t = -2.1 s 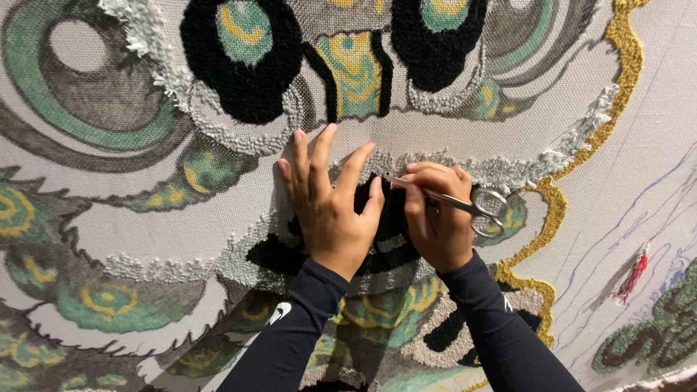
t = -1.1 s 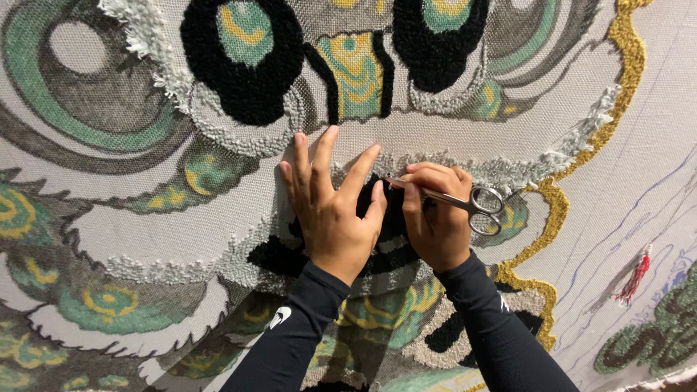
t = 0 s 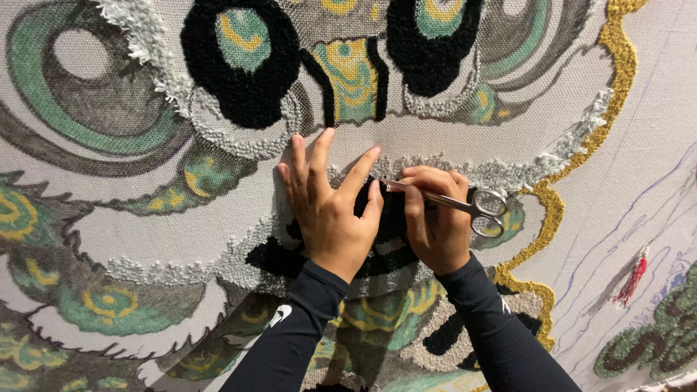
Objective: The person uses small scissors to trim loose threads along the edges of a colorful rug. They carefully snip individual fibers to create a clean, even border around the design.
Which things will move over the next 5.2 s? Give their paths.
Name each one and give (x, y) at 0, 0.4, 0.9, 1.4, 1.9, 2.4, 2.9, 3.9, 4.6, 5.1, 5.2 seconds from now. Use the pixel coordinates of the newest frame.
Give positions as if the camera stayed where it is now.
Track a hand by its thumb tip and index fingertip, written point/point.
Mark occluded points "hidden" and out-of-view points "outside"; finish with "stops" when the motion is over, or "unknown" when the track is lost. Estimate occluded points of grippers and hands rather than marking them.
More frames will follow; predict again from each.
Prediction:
small silver scissors: (454, 204) (438, 199) (453, 199) (455, 202) (451, 202) (454, 205) (456, 205) (449, 204) (455, 206) (442, 204) (456, 205)

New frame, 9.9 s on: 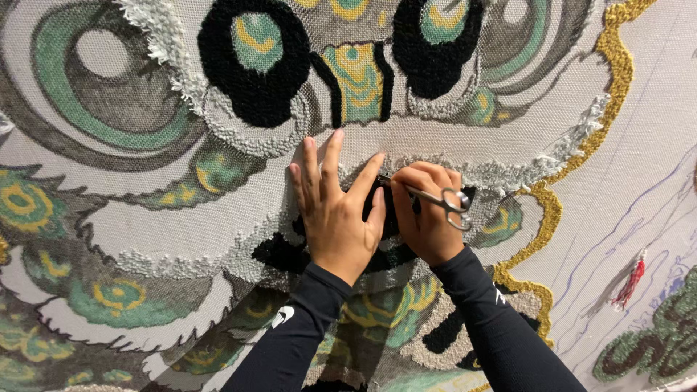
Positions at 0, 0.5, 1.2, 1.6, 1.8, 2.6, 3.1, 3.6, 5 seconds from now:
small silver scissors: (435, 198) (468, 206) (458, 207) (440, 197) (447, 199) (461, 204) (451, 200) stops
right hand: (396, 185)/(398, 177) (425, 186)/(424, 179) (414, 188)/(412, 184) (404, 180)/(405, 175) (408, 184)/(409, 177) (417, 185)/(416, 178) (409, 181)/(410, 175) stops

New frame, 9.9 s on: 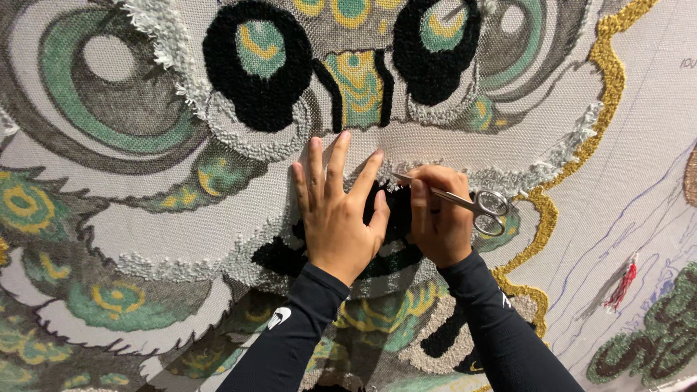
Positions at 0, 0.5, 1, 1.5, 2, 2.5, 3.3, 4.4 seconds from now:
small silver scissors: (460, 201) (435, 196) (451, 195) (448, 197) (455, 198) (442, 191) stops
right hand: (417, 181)/(418, 175) (399, 183)/(403, 174) (409, 178)/(410, 174) (407, 179)/(410, 174) (415, 180)/(416, 176) (406, 176)/(407, 172) stops

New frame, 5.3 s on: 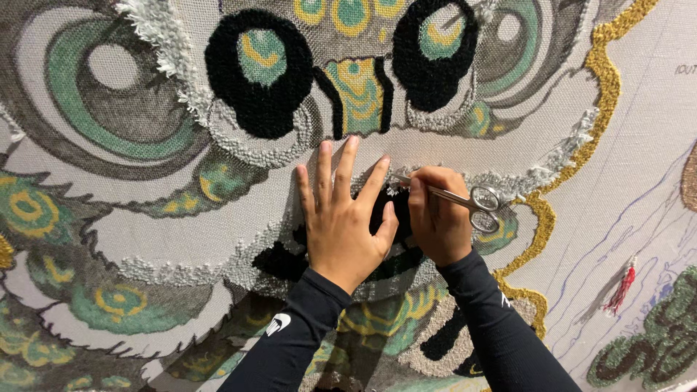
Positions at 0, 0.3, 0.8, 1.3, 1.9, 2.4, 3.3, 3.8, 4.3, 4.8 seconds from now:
small silver scissors: (455, 198) (452, 201) (489, 221) (480, 226) (486, 241) (482, 251) (487, 226) (468, 226) (456, 220) (460, 213)
left hand: (389, 205)/(385, 160) (387, 207)/(383, 160) (393, 207)/(392, 182) (394, 211)/(386, 203) (392, 203)/(386, 204) (394, 200)/(387, 194) (399, 202)/(388, 192) (390, 203)/(382, 200) (387, 205)/(382, 198) (384, 207)/(385, 189)
right hand: (417, 181)/(419, 176) (414, 185)/(415, 179) (443, 203)/(442, 194) (434, 207)/(432, 200) (444, 220)/(441, 211) (454, 235)/(447, 227) (449, 213)/(446, 205) (429, 210)/(429, 198) (418, 202)/(419, 194) (420, 196)/(423, 188)

